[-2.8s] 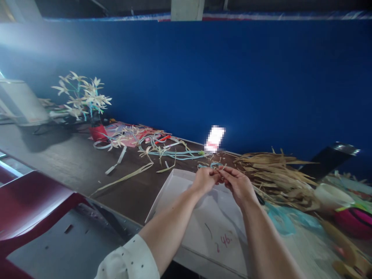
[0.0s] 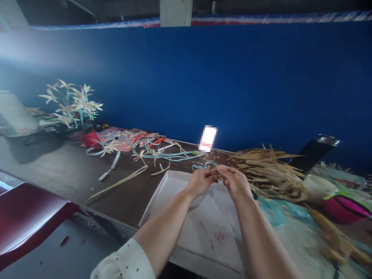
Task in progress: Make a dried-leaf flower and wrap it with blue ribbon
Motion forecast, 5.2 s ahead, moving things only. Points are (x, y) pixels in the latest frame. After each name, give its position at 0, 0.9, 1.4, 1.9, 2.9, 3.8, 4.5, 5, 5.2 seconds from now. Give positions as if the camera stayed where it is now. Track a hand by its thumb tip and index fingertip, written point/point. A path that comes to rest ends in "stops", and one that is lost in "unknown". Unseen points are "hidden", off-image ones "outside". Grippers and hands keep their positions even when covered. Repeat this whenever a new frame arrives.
left hand: (217, 176)/(217, 180) (215, 177)/(216, 181) (214, 176)/(215, 180) (214, 177)/(215, 181) (216, 173)/(217, 176) (216, 174)/(217, 179) (208, 163)/(210, 167) (212, 169)/(214, 175) (212, 170)/(214, 176)
right hand: (219, 166)/(217, 168) (220, 166)/(218, 168) (223, 163)/(218, 165) (223, 164)/(218, 166) (227, 162)/(221, 161) (217, 167)/(219, 168) (227, 164)/(223, 163) (227, 163)/(225, 168) (225, 163)/(224, 167)

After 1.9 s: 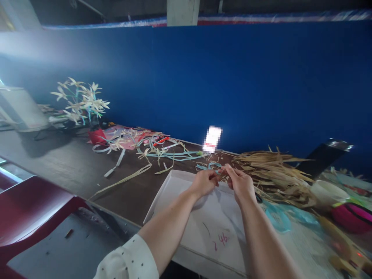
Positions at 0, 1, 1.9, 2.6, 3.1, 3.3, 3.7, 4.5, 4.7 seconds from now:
thin wire stem: (221, 174) (224, 174) (220, 173) (218, 167) (220, 172) stops
left hand: (218, 178)/(219, 182) (220, 174)/(222, 178) (221, 175)/(221, 180) (213, 163)/(214, 168) (216, 169)/(218, 176) (217, 171)/(218, 176) stops
right hand: (228, 166)/(223, 167) (232, 163)/(226, 162) (222, 168)/(224, 169) (232, 166)/(228, 164) (232, 164)/(230, 169) (230, 164)/(229, 168) (231, 165)/(231, 168) (225, 168)/(225, 167) (225, 168)/(225, 168)

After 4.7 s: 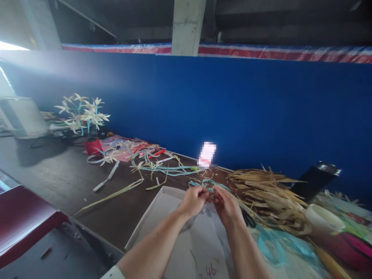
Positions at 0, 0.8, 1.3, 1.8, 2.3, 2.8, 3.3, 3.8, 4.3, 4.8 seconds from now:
thin wire stem: (211, 194) (210, 194) (210, 193) (212, 193) (216, 195) (218, 203) (217, 210) (217, 196) (206, 187) (203, 187)
left hand: (209, 192)/(211, 198) (208, 192)/(209, 197) (208, 192)/(210, 196) (209, 192)/(210, 196) (210, 196)/(210, 199) (213, 209)/(211, 209) (215, 219)/(210, 219) (214, 201)/(210, 204) (206, 186)/(207, 185) (203, 187)/(204, 189)
right hand: (216, 187)/(217, 187) (215, 188)/(216, 182) (216, 187)/(217, 186) (218, 187)/(218, 185) (223, 187)/(226, 183) (233, 187)/(233, 183) (232, 186)/(231, 182) (224, 185)/(224, 181) (210, 189)/(208, 182) (208, 191)/(203, 185)

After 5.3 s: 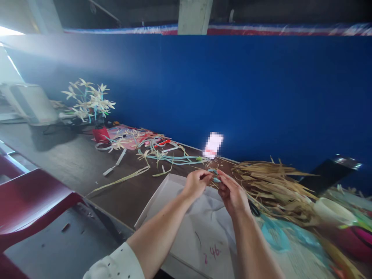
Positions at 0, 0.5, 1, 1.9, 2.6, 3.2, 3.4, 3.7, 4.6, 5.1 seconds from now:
thin wire stem: (215, 177) (215, 177) (211, 174) (233, 188) (228, 205) (228, 184) (218, 180) (217, 179) stops
left hand: (212, 175)/(213, 176) (214, 176)/(215, 178) (210, 173)/(212, 174) (208, 174)/(208, 179) (217, 212)/(216, 209) (217, 186)/(215, 188) (215, 180)/(213, 183) (217, 182)/(214, 183) (214, 184)/(213, 185) (214, 184)/(214, 186)
right hand: (222, 177)/(220, 171) (218, 177)/(216, 172) (214, 179)/(213, 172) (244, 177)/(245, 172) (244, 177)/(245, 173) (239, 175)/(239, 172) (226, 175)/(222, 173) (220, 177)/(218, 176) (217, 177)/(215, 177) (216, 177)/(216, 181)

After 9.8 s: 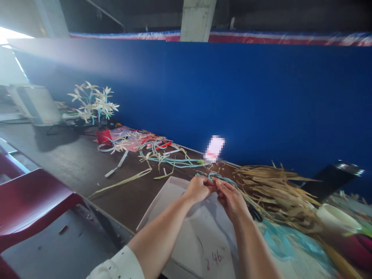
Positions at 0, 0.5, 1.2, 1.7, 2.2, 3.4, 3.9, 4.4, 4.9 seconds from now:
thin wire stem: (214, 183) (216, 182) (225, 183) (222, 178) (211, 187) (246, 191) (247, 190) (249, 190) (237, 187)
left hand: (218, 188)/(215, 189) (217, 184)/(214, 186) (217, 183)/(216, 185) (213, 175)/(213, 176) (185, 190)/(185, 186) (221, 186)/(221, 188) (224, 194)/(221, 197) (222, 201)/(222, 202) (223, 202)/(222, 202)
right hand: (218, 181)/(214, 179) (223, 178)/(216, 177) (237, 178)/(235, 177) (234, 180)/(230, 178) (236, 180)/(232, 177) (262, 184)/(256, 183) (262, 183)/(256, 182) (263, 185)/(258, 183) (243, 181)/(241, 181)

